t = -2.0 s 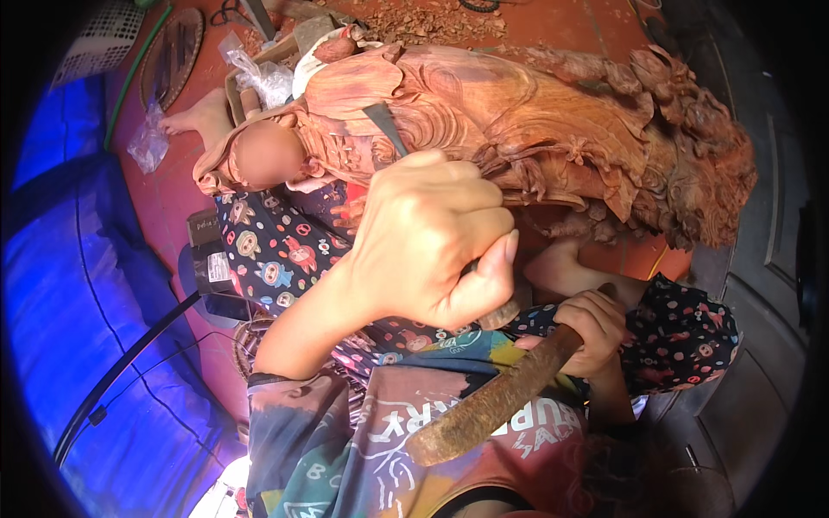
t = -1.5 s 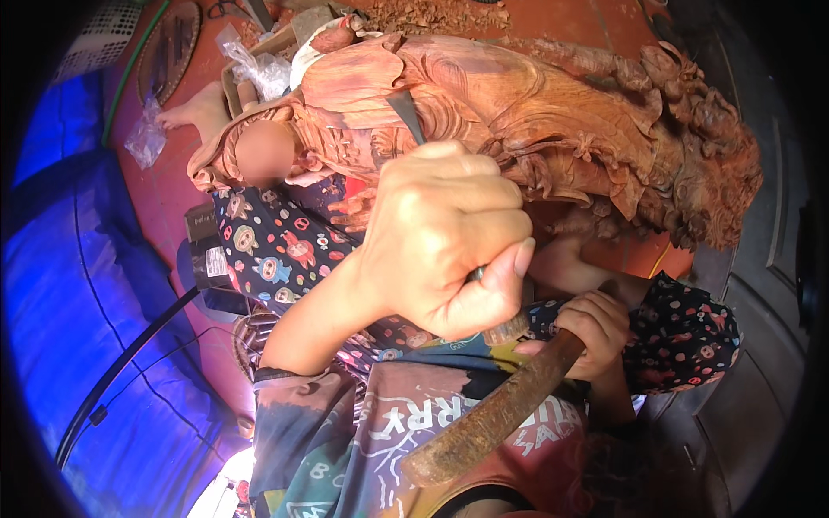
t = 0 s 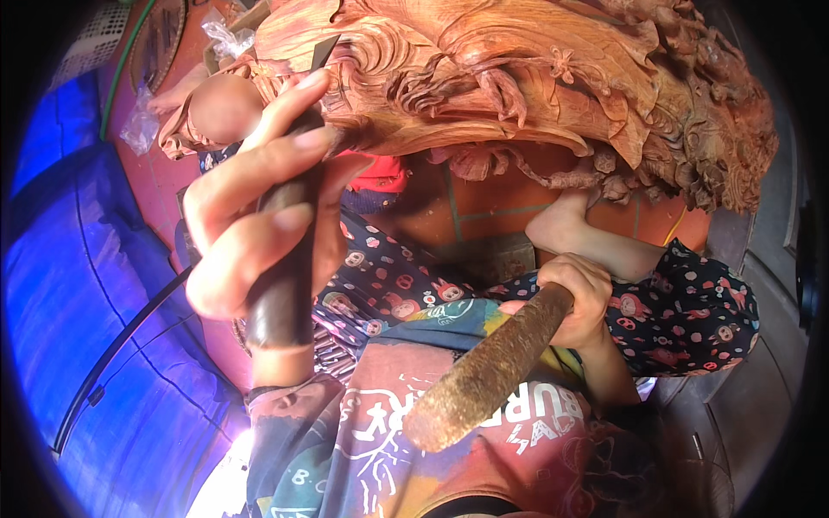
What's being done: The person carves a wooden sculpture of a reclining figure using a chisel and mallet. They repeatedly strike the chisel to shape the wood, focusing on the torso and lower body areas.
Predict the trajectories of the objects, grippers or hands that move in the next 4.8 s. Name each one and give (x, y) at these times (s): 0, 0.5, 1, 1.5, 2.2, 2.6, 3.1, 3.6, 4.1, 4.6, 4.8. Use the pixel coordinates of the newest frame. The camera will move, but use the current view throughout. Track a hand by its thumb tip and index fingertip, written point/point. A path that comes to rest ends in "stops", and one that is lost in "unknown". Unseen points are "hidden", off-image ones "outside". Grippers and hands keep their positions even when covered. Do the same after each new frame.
wooden mallet: (499, 363) (500, 365) (556, 251) (648, 238) (665, 243) (633, 230) (617, 233) (618, 260) (564, 216) (555, 252) (602, 244)
wide flat chisel with dark handle: (295, 194) (312, 164) (118, 359) (230, 342) (371, 312) hidden hidden hidden hidden hidden hidden
left hand: (370, 162)/(270, 213) (395, 141)/(307, 168) (150, 365)/(94, 343) outside (418, 341)/(406, 279) (253, 326)/(250, 324) (317, 368)/(320, 378) (315, 356)/(315, 367) (316, 354)/(322, 364) (310, 356)/(318, 368) (338, 391)/(349, 397)
right hand: (504, 307)/(548, 284) (511, 293)/(551, 274) (521, 285)/(557, 256) (579, 333)/(594, 259) (590, 321)/(605, 268) (584, 312)/(584, 257) (559, 311)/(565, 261) (531, 293)/(556, 260) (513, 226)/(518, 192) (538, 267)/(532, 208) (685, 268)/(574, 189)

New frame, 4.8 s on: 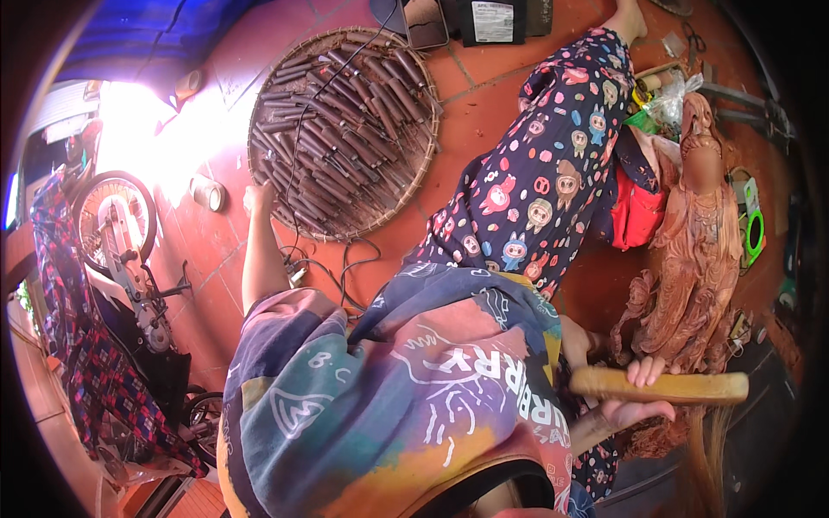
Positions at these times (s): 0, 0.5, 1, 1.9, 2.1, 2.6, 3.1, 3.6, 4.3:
wooden mallet: (658, 387) (670, 441) (674, 438) (692, 416) (690, 430) (678, 424) (680, 426) (668, 414) (649, 417)
slender flared chisel with dark handle: hidden hidden hidden hidden (337, 66) (462, 8) (704, 340) (705, 332) (710, 330)
left hand: (272, 178)/(265, 193) (294, 178)/(297, 184) (312, 121)/(299, 128) (366, 82)/(340, 80) (363, 74)/(334, 71) (477, 17)/(461, 1) (703, 420)/(696, 391) (713, 389)/(699, 364) (725, 376)/(707, 360)
right hand: (674, 420)/(675, 366) (662, 463)/(699, 422) (663, 450)/(684, 422) (662, 430)/(678, 402) (657, 439)/(670, 412) (644, 432)/(660, 405) (633, 427)/(651, 405) (633, 419)/(651, 398) (623, 382)/(638, 380)

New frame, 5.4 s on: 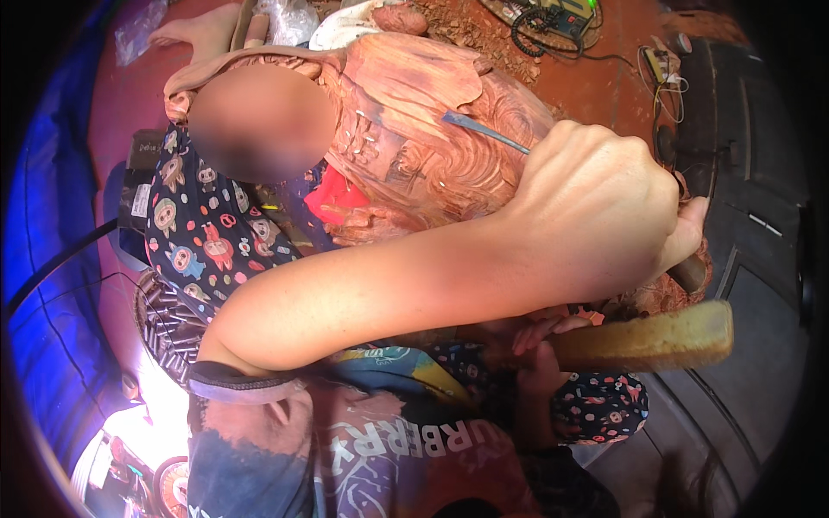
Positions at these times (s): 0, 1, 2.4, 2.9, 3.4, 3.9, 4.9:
wooden mallet: (615, 343) (596, 349) (602, 355) (588, 334) (576, 330) (578, 350) (590, 355)
slender flared chisel with dark handle: (570, 188) (570, 189) (570, 197) (562, 194) (553, 200) (549, 190) (564, 204)
left hand: (679, 223)/(622, 229) (676, 209)/(611, 226) (669, 229)/(617, 228) (668, 219)/(598, 230) (652, 227)/(588, 237) (654, 225)/(586, 232) (675, 236)/(603, 242)
right hand: (538, 342)/(557, 324) (520, 333)/(553, 321) (520, 342)/(545, 330) (503, 332)/(534, 325) (505, 328)/(531, 323) (500, 330)/(529, 319) (507, 338)/(538, 328)

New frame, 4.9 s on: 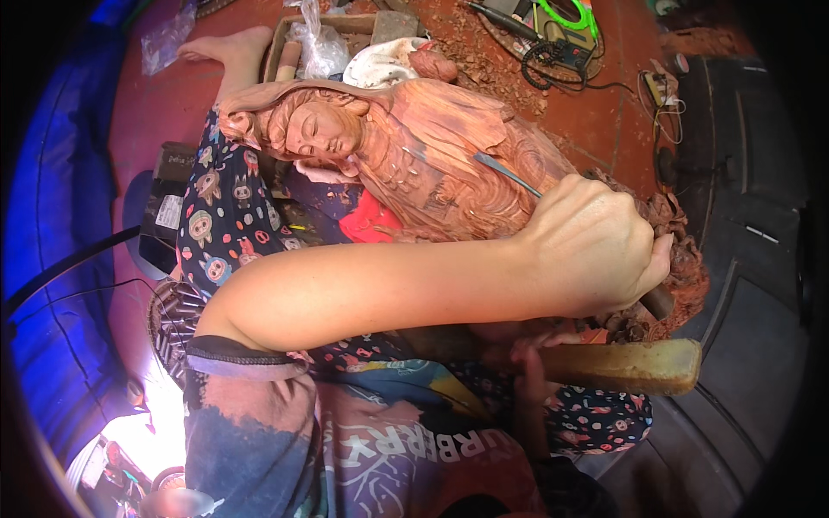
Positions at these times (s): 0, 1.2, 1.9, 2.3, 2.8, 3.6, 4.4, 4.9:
wooden mallet: (596, 364) (583, 333) (600, 351) (599, 344) (598, 339) (593, 353) (588, 361) (584, 370)
left hand: (664, 249)/(603, 257) (647, 233)/(587, 248) (657, 271)/(593, 273) (666, 241)/(606, 253) (653, 226)/(595, 243) (652, 249)/(590, 258) (649, 245)/(584, 259) (647, 235)/(585, 252)

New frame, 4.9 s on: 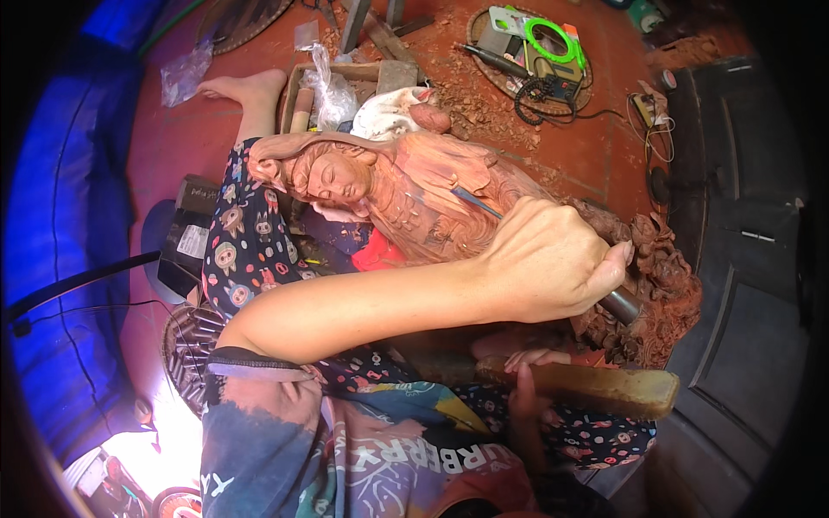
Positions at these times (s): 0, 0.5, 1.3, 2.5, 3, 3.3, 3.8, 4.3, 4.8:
wooden mallet: (580, 385) (579, 368) (587, 357) (593, 362) (594, 365) (597, 368) (598, 366) (596, 362) (592, 351)
slender flared chisel with dark handle: (541, 249) (539, 240) (532, 231) (545, 269) (549, 253) (554, 262) (557, 246) (552, 244) (549, 239)
left hand: (618, 253)/(564, 273) (615, 243)/(560, 261) (614, 224)/(559, 247) (629, 298)/(572, 305) (635, 275)/(576, 286) (639, 287)/(584, 294) (643, 258)/(592, 272) (636, 250)/(586, 267) (630, 238)/(580, 261)
right hand: (520, 364)/(539, 359) (515, 363)/(537, 357) (521, 359)/(541, 352) (535, 367)/(555, 353) (532, 368)/(552, 357) (535, 370)/(555, 359) (534, 370)/(555, 358) (530, 363)/(551, 356) (527, 360)/(550, 353)

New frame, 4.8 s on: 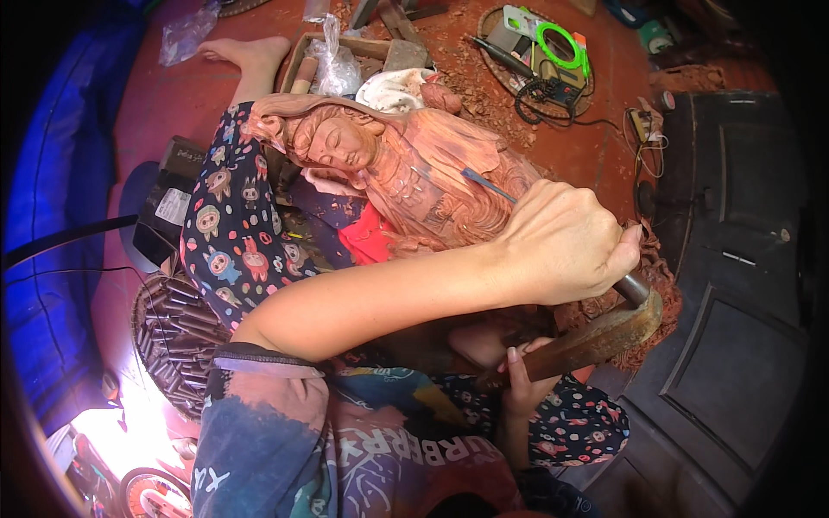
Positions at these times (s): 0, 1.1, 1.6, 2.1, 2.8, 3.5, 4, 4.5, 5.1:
wooden mallet: (576, 348) (566, 338) (563, 335) (564, 346) (571, 383) (476, 362) (480, 322) (486, 326) (484, 339)
slender flared chisel with dark handle: (552, 231) (545, 219) (538, 213) (532, 211) (486, 283) hidden hidden hidden hidden
left hand: (631, 238)/(579, 256) (622, 226)/(568, 245) (616, 220)/(562, 238) (609, 218)/(557, 235) (596, 309)/(550, 313) (165, 359)/(165, 369) (193, 358)/(203, 371) (205, 340)/(205, 343) (214, 346)/(210, 357)
right hand: (511, 353)/(534, 348) (510, 349)/(529, 347) (506, 352)/(523, 345) (504, 349)/(519, 345) (495, 374)/(519, 366) (439, 356)/(455, 331) (439, 311)/(451, 293) (437, 314)/(451, 297) (429, 312)/(449, 298)

